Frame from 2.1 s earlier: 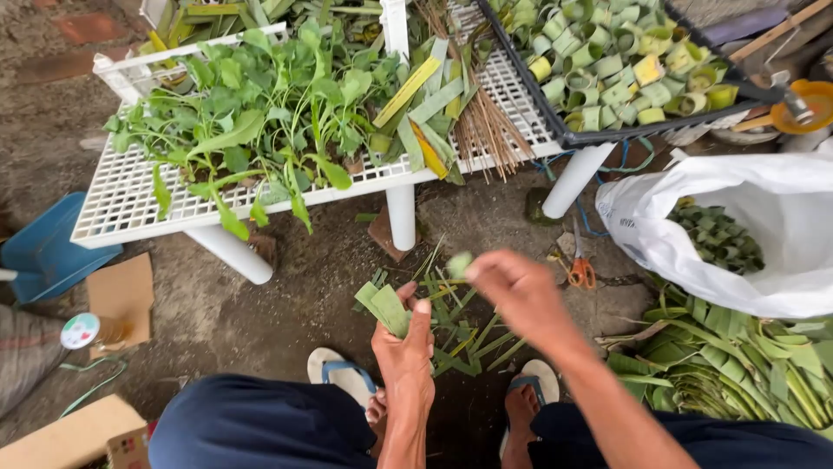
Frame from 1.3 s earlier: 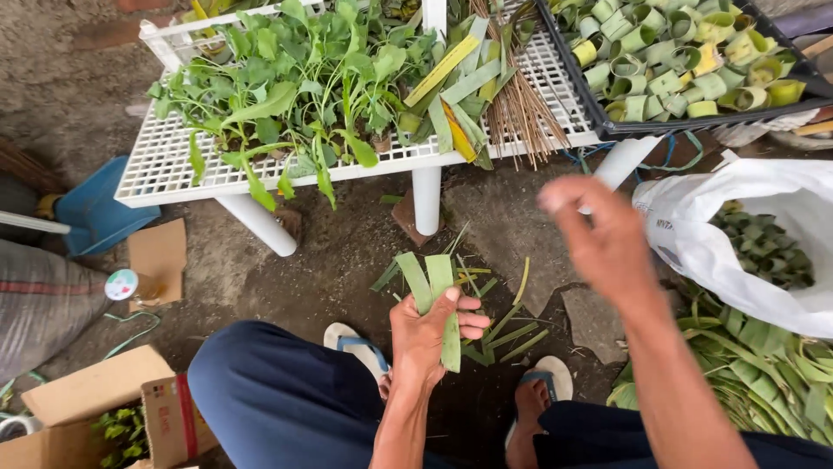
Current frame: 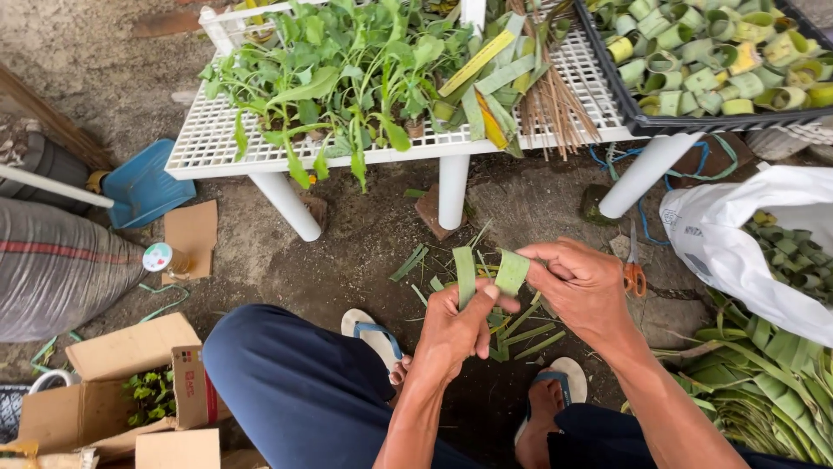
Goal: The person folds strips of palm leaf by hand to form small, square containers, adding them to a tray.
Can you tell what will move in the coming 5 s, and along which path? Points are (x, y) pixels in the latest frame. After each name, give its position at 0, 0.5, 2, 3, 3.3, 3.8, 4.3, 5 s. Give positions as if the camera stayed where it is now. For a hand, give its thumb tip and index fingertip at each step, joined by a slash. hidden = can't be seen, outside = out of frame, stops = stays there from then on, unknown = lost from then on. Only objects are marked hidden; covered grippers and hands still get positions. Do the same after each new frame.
green palm leaf strip: (512, 272) (485, 282) (475, 284) (480, 269) (488, 267) (464, 270) (478, 276) (486, 282)
green palm leaf strip: (465, 274) (445, 271) (430, 274) (461, 286) (486, 289) (414, 273) (439, 276) (450, 284)
left hand: (494, 285)/(505, 300) (468, 283)/(473, 255) (471, 285)/(472, 281) (472, 283)/(478, 270) (479, 287)/(488, 275) (459, 277)/(465, 268) (474, 287)/(482, 275) (480, 294)/(487, 289)
right hand: (526, 264)/(520, 253) (491, 286)/(493, 286) (499, 287)/(488, 260) (494, 285)/(495, 266) (500, 282)/(497, 264) (490, 277)/(476, 270) (498, 278)/(481, 271) (506, 283)/(493, 281)

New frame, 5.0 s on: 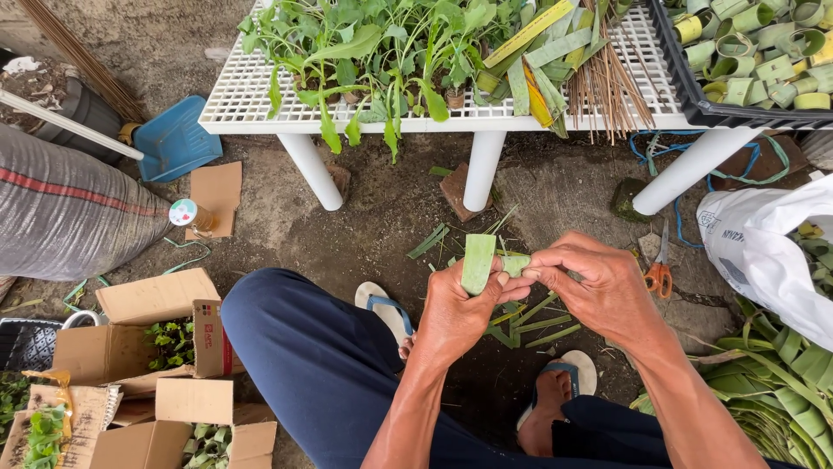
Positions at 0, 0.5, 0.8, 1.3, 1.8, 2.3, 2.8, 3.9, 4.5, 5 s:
green palm leaf strip: (515, 264) (514, 262) (515, 252) (509, 242) (524, 251) (510, 244) (510, 247) hidden hidden hidden
green palm leaf strip: (478, 263) (478, 261) (492, 263) (505, 276) (523, 297) (461, 253) (465, 250) (497, 252) (496, 262) (547, 309)
left hand: (508, 276)/(515, 272) (508, 273)/(520, 268) (505, 273)/(512, 262) (499, 262)/(509, 256) (511, 266)/(522, 270) (509, 259)/(510, 250) (508, 259)/(506, 255) (530, 258)/(536, 259) (513, 244)/(533, 256) (573, 288)/(593, 309)
right hand: (536, 268)/(523, 265) (532, 267)/(524, 266) (522, 260)/(519, 257) (524, 260)/(516, 255) (532, 266)/(521, 264) (554, 248)/(540, 246) (538, 256)/(528, 257) outside (718, 129)/(744, 99) (590, 256)/(575, 265)

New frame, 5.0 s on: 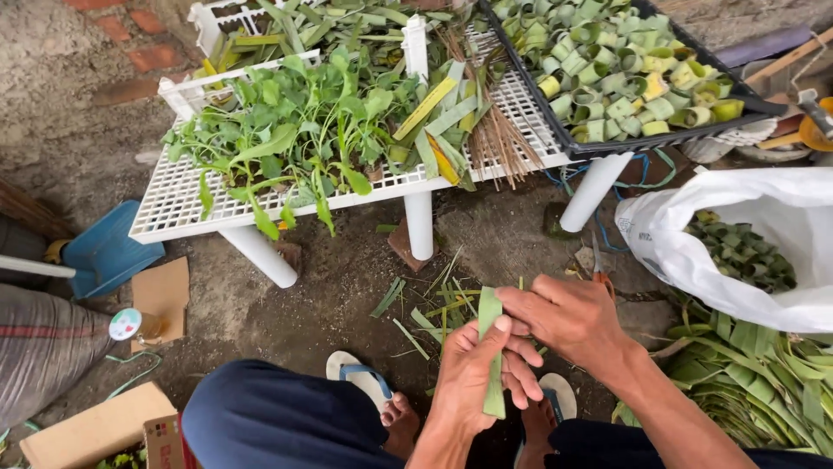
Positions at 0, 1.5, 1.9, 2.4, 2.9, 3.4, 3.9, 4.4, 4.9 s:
green palm leaf strip: (492, 345) (486, 316) (488, 325) (486, 327) (476, 316) (464, 307) (474, 306) (485, 310) (466, 304)
left hand: (509, 320)/(532, 335) (472, 329)/(466, 291) (475, 325)/(481, 303) (482, 323)/(471, 310) (476, 320)/(478, 319) (462, 310)/(467, 298) (469, 319)/(472, 304) (472, 325)/(484, 311) (459, 315)/(464, 301)
right hand: (516, 289)/(506, 299) (491, 322)/(491, 321) (495, 324)/(494, 313) (491, 323)/(488, 317) (508, 312)/(502, 288) (494, 315)/(479, 295) (492, 327)/(484, 305) (499, 328)/(495, 310) (488, 321)/(480, 315)

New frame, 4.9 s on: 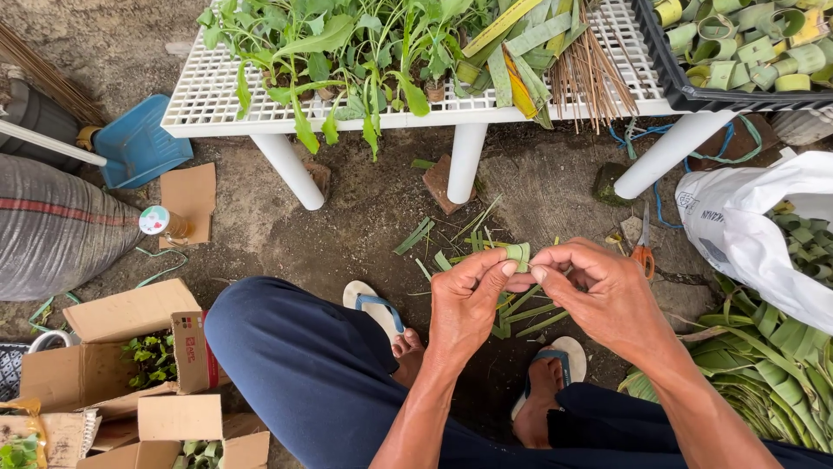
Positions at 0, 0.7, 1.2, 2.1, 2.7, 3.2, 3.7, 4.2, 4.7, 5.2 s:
green palm leaf strip: (518, 257) (524, 268) (526, 271) (525, 265) (518, 264) (498, 250) (516, 240) hidden hidden hidden
left hand: (507, 267)/(515, 252) (512, 276)/(523, 270) (515, 278)/(527, 277) (524, 283)/(526, 270) (517, 278)/(527, 264) (498, 269)/(508, 261) (519, 254)/(523, 246) (440, 216)/(451, 202) (459, 177)/(461, 179) (489, 199)/(478, 212)
right hand: (539, 278)/(531, 270) (541, 277)/(537, 273) (544, 276)/(538, 270) (550, 276)/(543, 276) (534, 288)/(531, 270) (511, 293)/(504, 252) (532, 247)/(524, 246) outside outside (714, 131)/(724, 109)

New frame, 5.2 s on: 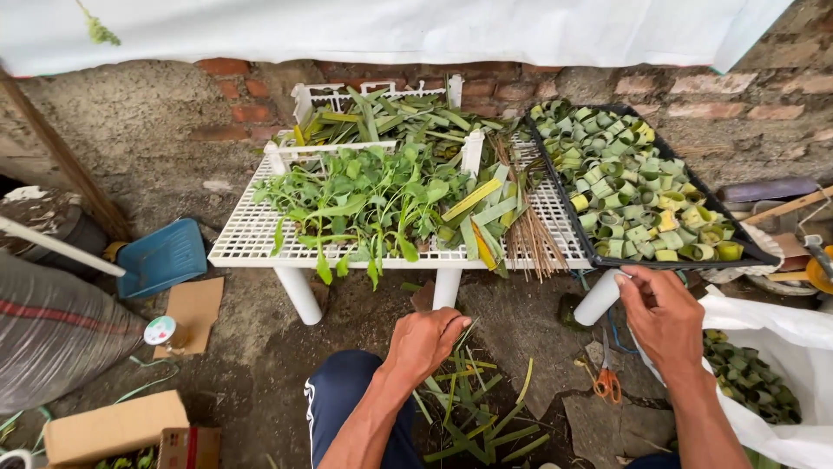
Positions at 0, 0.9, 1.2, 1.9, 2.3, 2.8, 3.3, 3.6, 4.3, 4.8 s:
thin brown stick: hidden hidden hidden hidden hidden (535, 220) (610, 259) (595, 265) (554, 284) (536, 277)
left hand: (465, 326)/(458, 335) (427, 214)/(435, 228) (425, 194)/(438, 208) (468, 191)/(476, 213) (465, 192)/(473, 214) (458, 196)/(465, 217) (475, 223)/(472, 245) (514, 218)/(529, 227) (480, 194)/(490, 193) (461, 187)/(470, 185)
right hand: (620, 283)/(624, 268) (597, 297)/(598, 286) (570, 241)/(573, 232) (546, 240)/(544, 249) (526, 238)/(523, 243) (553, 246)/(552, 249) (651, 292)/(647, 286) (676, 343)/(664, 338) (591, 327)/(609, 334) (573, 314)/(576, 326)

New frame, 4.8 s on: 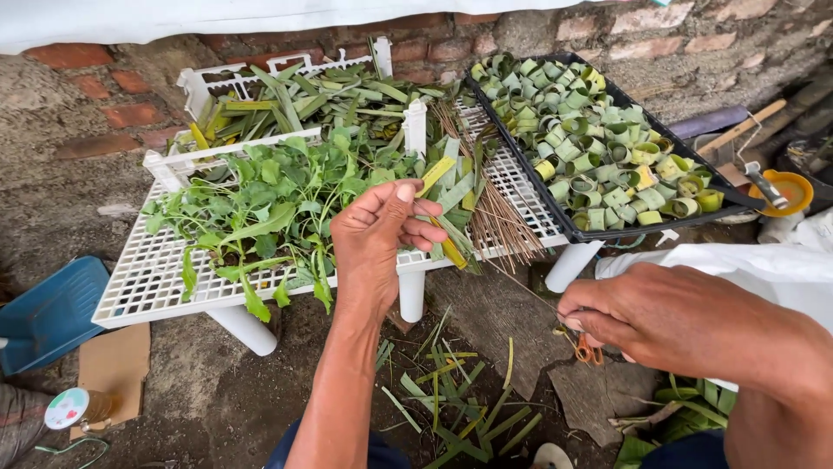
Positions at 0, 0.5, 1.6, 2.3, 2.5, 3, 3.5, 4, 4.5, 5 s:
thin brown stick: (521, 284) (514, 294) (471, 375) (474, 339) (470, 325) (468, 326) (486, 324) (488, 323) (516, 356) (495, 270)
left hand: (412, 189)/(423, 184) (432, 205)/(442, 194) (504, 283)/(514, 295) (425, 227)/(439, 227) (408, 220)/(416, 220) (405, 221)/(410, 228) (456, 257)/(458, 255) (447, 245)/(451, 249) (519, 311)/(521, 320) (484, 264)/(486, 243)
right hand: (574, 326)/(578, 338) (553, 325)/(564, 343) (504, 251)/(497, 247) (490, 317)/(481, 299) (476, 341)/(467, 335) (478, 344)/(464, 353) (487, 327)/(472, 327) (518, 322)/(476, 292) (504, 272)/(491, 243) (512, 283)/(492, 278)

